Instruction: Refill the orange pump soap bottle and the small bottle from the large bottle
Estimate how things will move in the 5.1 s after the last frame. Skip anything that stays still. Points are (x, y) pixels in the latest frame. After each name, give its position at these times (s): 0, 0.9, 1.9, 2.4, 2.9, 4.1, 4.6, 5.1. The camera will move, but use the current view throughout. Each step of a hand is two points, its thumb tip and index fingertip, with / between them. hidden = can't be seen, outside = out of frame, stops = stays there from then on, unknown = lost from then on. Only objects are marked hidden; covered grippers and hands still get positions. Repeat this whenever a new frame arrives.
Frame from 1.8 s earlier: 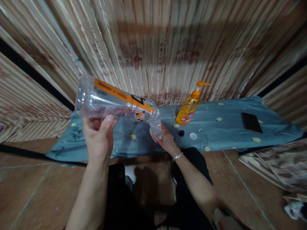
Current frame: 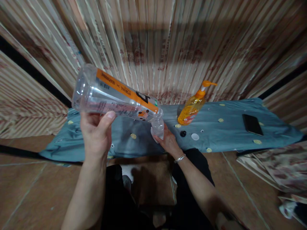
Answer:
large clear bottle with orange label: (115, 96) (116, 94) (117, 92) (120, 91) (122, 91) (127, 88) (122, 102) (119, 112)

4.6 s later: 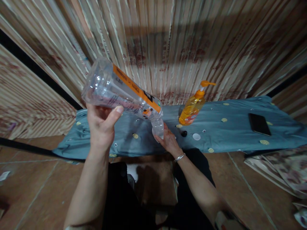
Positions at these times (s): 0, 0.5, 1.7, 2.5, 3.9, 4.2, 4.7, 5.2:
large clear bottle with orange label: (120, 104) (118, 113) (129, 121) stops
small clear bottle with pink label: (158, 128) (158, 128) (160, 127) (160, 127) (150, 126) (153, 127) (158, 126) (157, 126)
white tissue: hidden (155, 135) (154, 134) (155, 135) (160, 132) (164, 128) (161, 114) (166, 133)
right hand: (154, 135)/(161, 122) (155, 135)/(161, 122) (155, 135)/(162, 123) (155, 135)/(162, 123) (161, 136)/(162, 132) (164, 131)/(163, 126) (166, 120)/(161, 113) (166, 136)/(165, 129)

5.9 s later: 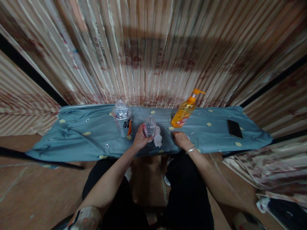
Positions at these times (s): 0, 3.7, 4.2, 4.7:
black bottle cap: (173, 134) hidden (149, 119) (152, 119)
right hand: (175, 138)/(173, 136) (145, 121)/(149, 116) (146, 123)/(147, 115) (146, 112)/(147, 103)

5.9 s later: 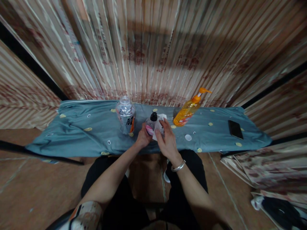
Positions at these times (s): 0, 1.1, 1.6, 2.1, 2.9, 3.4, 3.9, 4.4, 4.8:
small clear bottle with pink label: (152, 126) (157, 129) (157, 130) (157, 130) (151, 132) (149, 129) (152, 129) stops
white tissue: (160, 124) (157, 128) (168, 118) (149, 125) (160, 141) (157, 148) (163, 123) (164, 128) (160, 121)
black bottle cap: (153, 117) (162, 117) (161, 117) (160, 118) (149, 114) (143, 111) (154, 115) (156, 117) (153, 118)
right hand: (156, 130)/(157, 120) (154, 138)/(158, 124) (163, 131)/(163, 120) (165, 125)/(157, 126) (161, 127)/(154, 132) (158, 143)/(157, 142) (162, 126)/(160, 120) (168, 119)/(160, 119) (164, 118)/(155, 116)

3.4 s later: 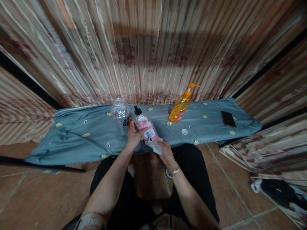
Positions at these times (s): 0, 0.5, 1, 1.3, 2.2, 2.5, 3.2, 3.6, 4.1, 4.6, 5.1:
small clear bottle with pink label: (146, 128) (149, 128) (150, 127) (149, 126) (150, 127) (147, 128) (145, 126) (147, 126) (147, 128) (138, 126) (137, 126)
white tissue: (155, 146) (158, 120) (159, 125) (154, 119) (157, 123) (155, 134) (154, 122) (157, 130) (155, 142) (150, 138) (152, 133)
black bottle cap: (138, 111) (149, 114) (151, 115) (148, 116) (150, 117) (146, 118) (144, 118) (147, 118) (147, 120) (132, 114) (129, 113)
left hand: (147, 126)/(139, 123) (152, 130)/(144, 121) (147, 131)/(142, 123) (153, 135)/(144, 123) (153, 136)/(148, 121) unknown
right hand: (156, 140)/(155, 139) (157, 123)/(154, 118) (162, 116)/(155, 117) (158, 115)/(149, 114) (159, 119)/(154, 116) (152, 119)/(147, 124) (151, 128)/(151, 120) (149, 139)/(153, 127) (147, 138)/(147, 127) (147, 146)/(146, 136) (153, 133)/(150, 126)

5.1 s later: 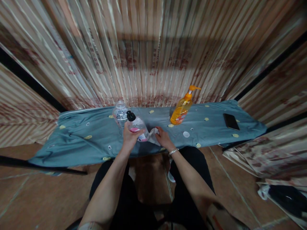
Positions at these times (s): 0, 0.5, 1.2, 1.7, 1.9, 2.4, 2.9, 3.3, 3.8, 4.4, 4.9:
large clear bottle with orange label: (120, 115) (120, 115) (120, 115) (120, 115) (120, 115) (120, 115) (120, 115) (120, 115) (121, 121) (128, 118) (132, 121)
small clear bottle with pink label: (138, 128) (145, 126) (175, 122) (183, 121) (185, 120) (187, 120) (186, 122) (184, 124) stops
black bottle cap: (130, 116) (142, 115) (178, 112) (187, 110) (191, 109) (193, 110) (193, 110) (192, 110) (192, 110) (192, 110) hidden
white bottle cap: (186, 134) (186, 134) hidden hidden hidden hidden hidden (178, 137) (145, 122) (126, 105) (130, 111)
left hand: (144, 128)/(134, 123) (154, 130)/(142, 121) (180, 127)/(169, 114) unknown
right hand: (155, 136)/(152, 129) (148, 140)/(155, 124) (173, 132)/(180, 119) (176, 129)/(183, 123) (178, 128)/(185, 122) (179, 129)/(188, 120) (185, 135)/(185, 133) (175, 138)/(175, 135) (144, 126)/(144, 120) (132, 111)/(125, 103) (136, 115)/(131, 112)

